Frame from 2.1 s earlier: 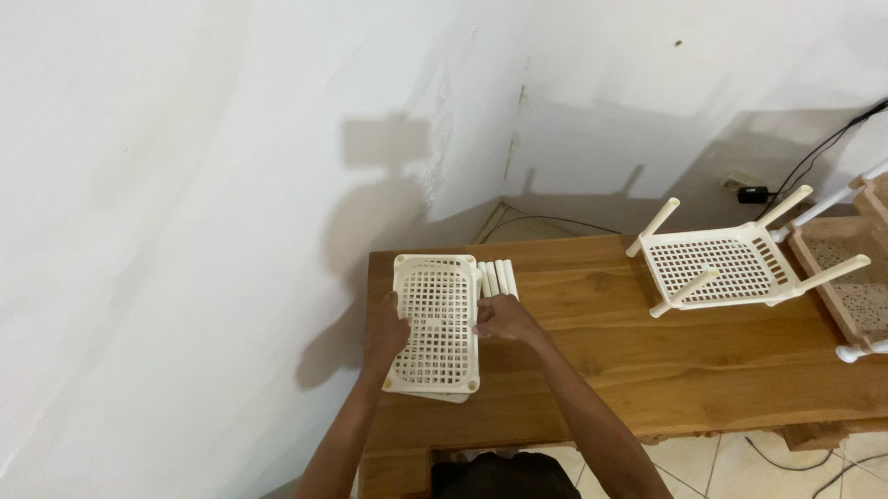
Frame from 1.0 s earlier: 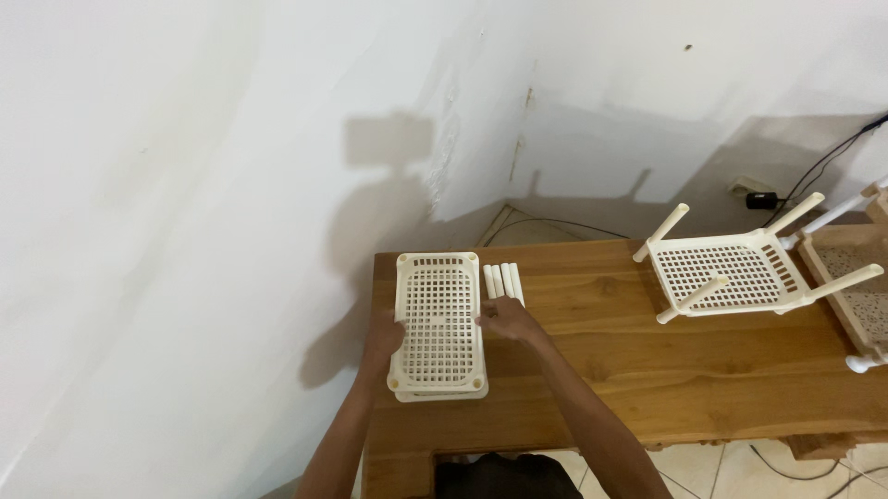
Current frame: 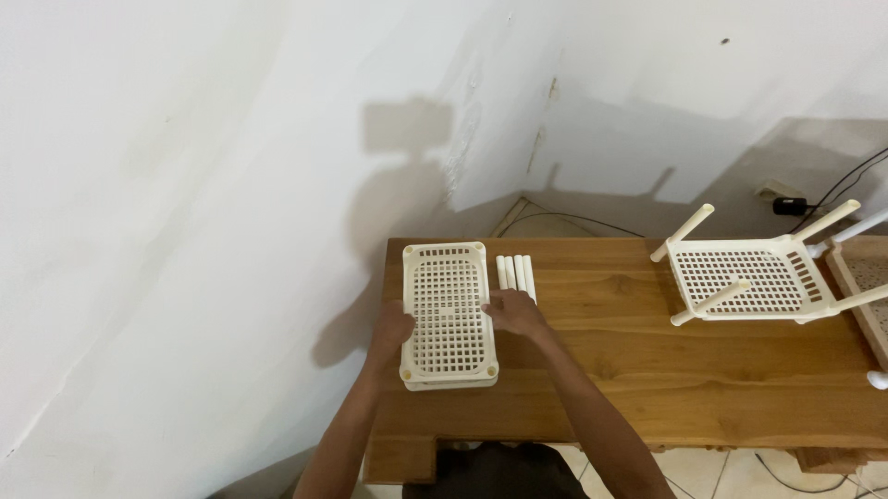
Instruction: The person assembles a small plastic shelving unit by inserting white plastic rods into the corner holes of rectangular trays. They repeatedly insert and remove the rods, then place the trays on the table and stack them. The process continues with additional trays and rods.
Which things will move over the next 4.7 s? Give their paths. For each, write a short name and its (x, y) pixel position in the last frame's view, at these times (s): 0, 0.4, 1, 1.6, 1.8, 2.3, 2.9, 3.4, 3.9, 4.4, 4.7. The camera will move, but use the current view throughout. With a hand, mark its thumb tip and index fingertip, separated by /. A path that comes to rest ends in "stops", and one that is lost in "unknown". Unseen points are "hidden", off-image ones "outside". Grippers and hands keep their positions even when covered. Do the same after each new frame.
cream lattice tray with feet: (746, 280) (746, 280) (746, 280) (746, 280) (746, 280) (746, 280) (746, 280) (754, 277) (750, 277) (771, 297) (766, 291)
left hand: (409, 318)/(415, 318) (411, 320)/(419, 318) (414, 313)/(412, 317) (418, 284)/(412, 269) (461, 272)/(460, 264) (571, 277)/(569, 267) (710, 292)/(706, 272) (697, 309)/(691, 295) stops
right hand: (483, 307)/(485, 299) (483, 306)/(489, 298) (477, 306)/(491, 321) (493, 297)/(499, 289) (526, 280)/(526, 267) (639, 271)/(637, 256) (749, 282)/(747, 257) (704, 305)/(704, 290) (700, 303)/(704, 290) (699, 300)/(710, 294) (697, 301)/(702, 294)

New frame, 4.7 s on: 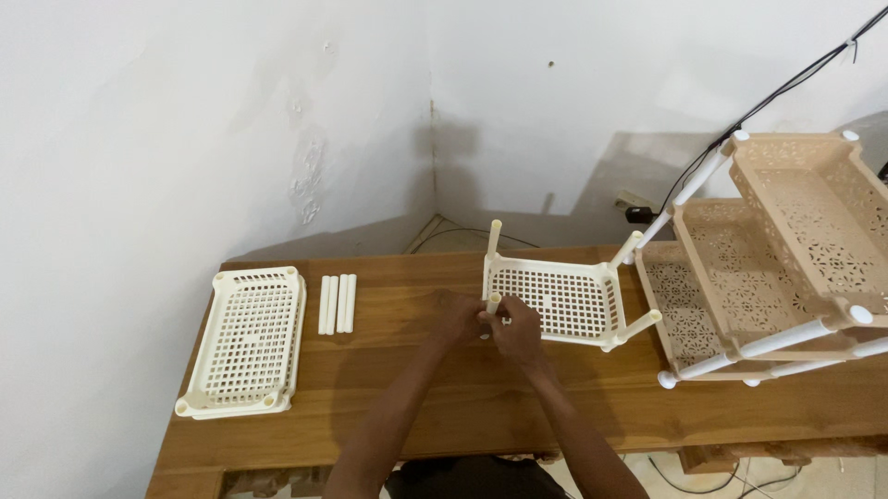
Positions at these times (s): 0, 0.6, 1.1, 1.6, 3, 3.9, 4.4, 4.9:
white plastic rod: (493, 305) (491, 308) (489, 306) (487, 284) (325, 372) (314, 377) stops
left hand: (495, 323)/(495, 311) (496, 324)/(496, 312) (497, 327)/(498, 315) (498, 332)/(497, 313) (343, 344)/(331, 340) (346, 344)/(337, 347) (346, 342)/(331, 331) (432, 286)/(433, 273)
right hand: (480, 314)/(488, 306) (485, 316)/(480, 294) (483, 316)/(484, 305) (480, 288)/(487, 282) (320, 368)/(333, 359) (319, 369)/(325, 361) (349, 344)/(351, 337) (455, 285)/(462, 275)

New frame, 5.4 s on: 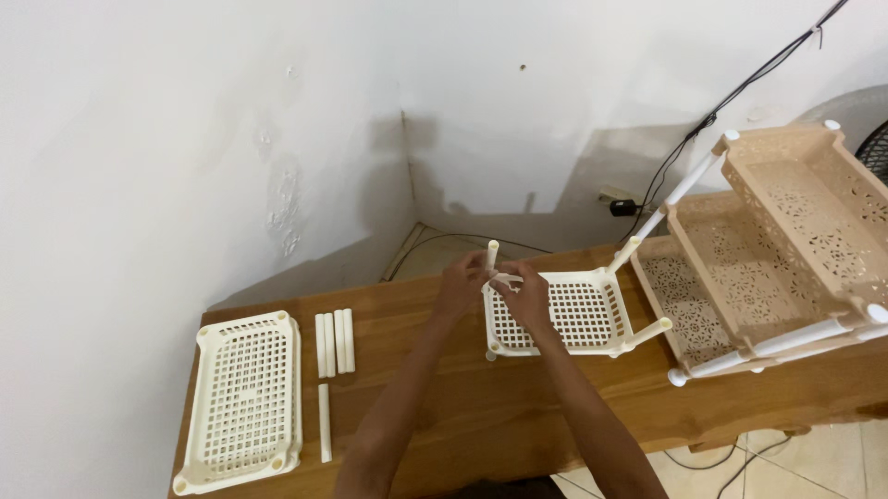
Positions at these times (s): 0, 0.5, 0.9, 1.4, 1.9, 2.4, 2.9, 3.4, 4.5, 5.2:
white plastic rod: (491, 258) (489, 259) (492, 257) (495, 260) (492, 254) (494, 241) (455, 292) (390, 353) (345, 409) (338, 410)
left hand: (493, 272)/(485, 253) (495, 259)/(494, 253) (497, 253)/(492, 251) (504, 259)/(499, 244) (501, 254)/(497, 252) (503, 229)/(497, 228) (463, 273)/(455, 275) (398, 337)/(387, 331) (349, 364)/(348, 362) (338, 374)/(339, 368)
right hand: (494, 284)/(503, 270) (485, 284)/(491, 265) (486, 281)/(493, 266) (488, 277)/(491, 266) (489, 278)/(495, 269) (489, 280)/(493, 272) (456, 298)/(458, 291) (392, 354)/(399, 346) (339, 408)/(348, 402) (346, 401)/(356, 397)

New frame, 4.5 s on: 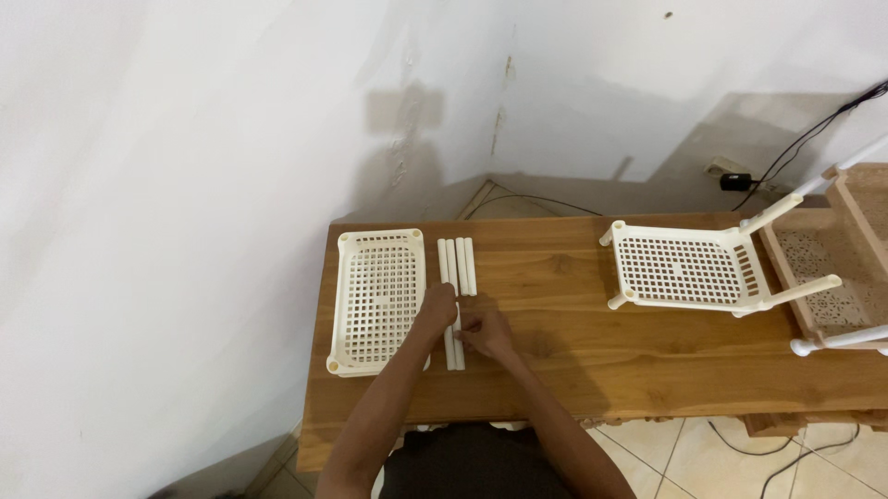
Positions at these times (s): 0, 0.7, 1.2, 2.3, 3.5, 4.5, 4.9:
white plastic rod: (805, 290) (805, 290) (805, 290) (805, 290) (816, 278) (823, 278) (833, 267)
left hand: (453, 298)/(451, 297) (444, 305)/(445, 300) (513, 276)/(508, 267) (764, 296)/(769, 282) (764, 306)/(767, 298) (770, 310)/(770, 298) (765, 304)/(763, 297)
right hand: (455, 335)/(462, 330) (459, 330)/(466, 329) (522, 280)/(522, 269) (791, 299)/(799, 305) (798, 285)/(791, 280) (795, 287)/(789, 278) (805, 274)/(804, 266)

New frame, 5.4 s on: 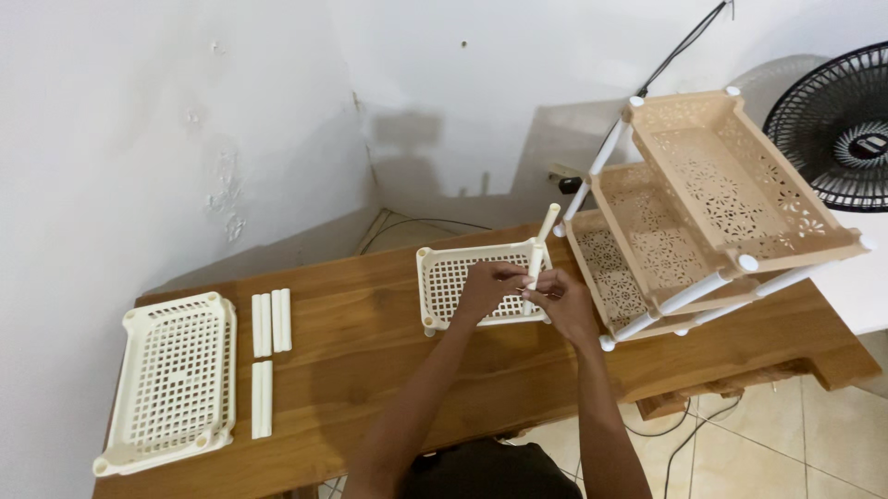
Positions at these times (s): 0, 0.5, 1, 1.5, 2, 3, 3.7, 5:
white plastic rod: (533, 277) (459, 289) (367, 302) (304, 334) (290, 372) (279, 384) stops
left hand: (525, 281)/(525, 275) (456, 285)/(457, 282) (367, 299)/(370, 295) (312, 335)/(307, 334) (272, 356)/(270, 357) (266, 357)/(272, 360) (262, 360)/(266, 358) (270, 364)/(274, 363)
right hand: (525, 294)/(532, 283) (465, 295)/(466, 287) (378, 307)/(379, 297) (306, 340)/(314, 327) (297, 374)/(312, 360) (288, 385)/(302, 371) (281, 383)/(294, 367) (285, 378)/(302, 366)

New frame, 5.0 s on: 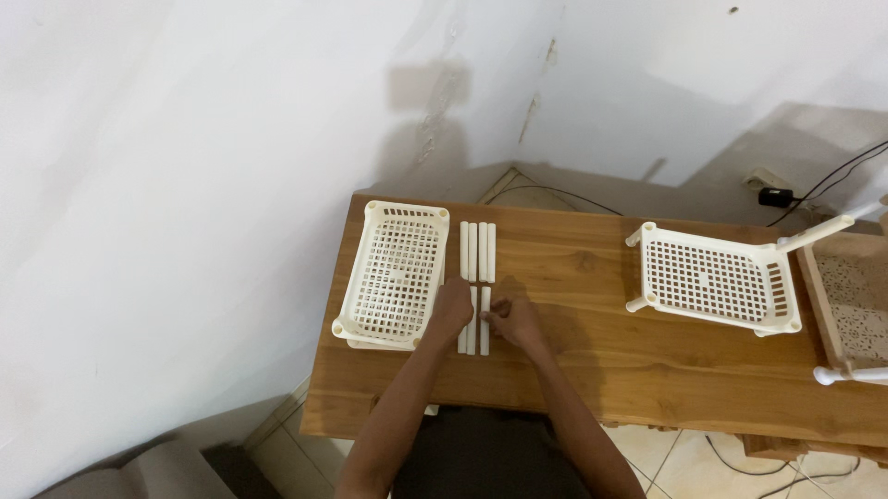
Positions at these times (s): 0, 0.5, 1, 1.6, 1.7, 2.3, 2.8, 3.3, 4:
cream lattice tray with feet: (712, 280) (712, 280) (712, 280) (712, 280) (712, 280) (712, 280) (712, 280) (693, 288) (674, 294)
white plastic rod: (817, 233) (817, 233) (817, 233) (817, 233) (817, 233) (817, 233) (817, 233) (803, 244) (813, 240)
left hand: (464, 297)/(464, 297) (463, 299)/(464, 299) (463, 296)/(463, 298) (476, 276)/(474, 273) (497, 274)/(493, 269) (628, 273)/(625, 260) (755, 286)/(747, 272) (785, 304)/(774, 243) (766, 317)/(746, 255)
right hand: (484, 315)/(494, 308) (486, 316)/(489, 311) (492, 313)/(490, 312) (501, 297)/(503, 287) (511, 288)/(510, 277) (658, 277)/(663, 260) (793, 288)/(801, 276) (781, 263)/(795, 251) (787, 249)/(788, 246)

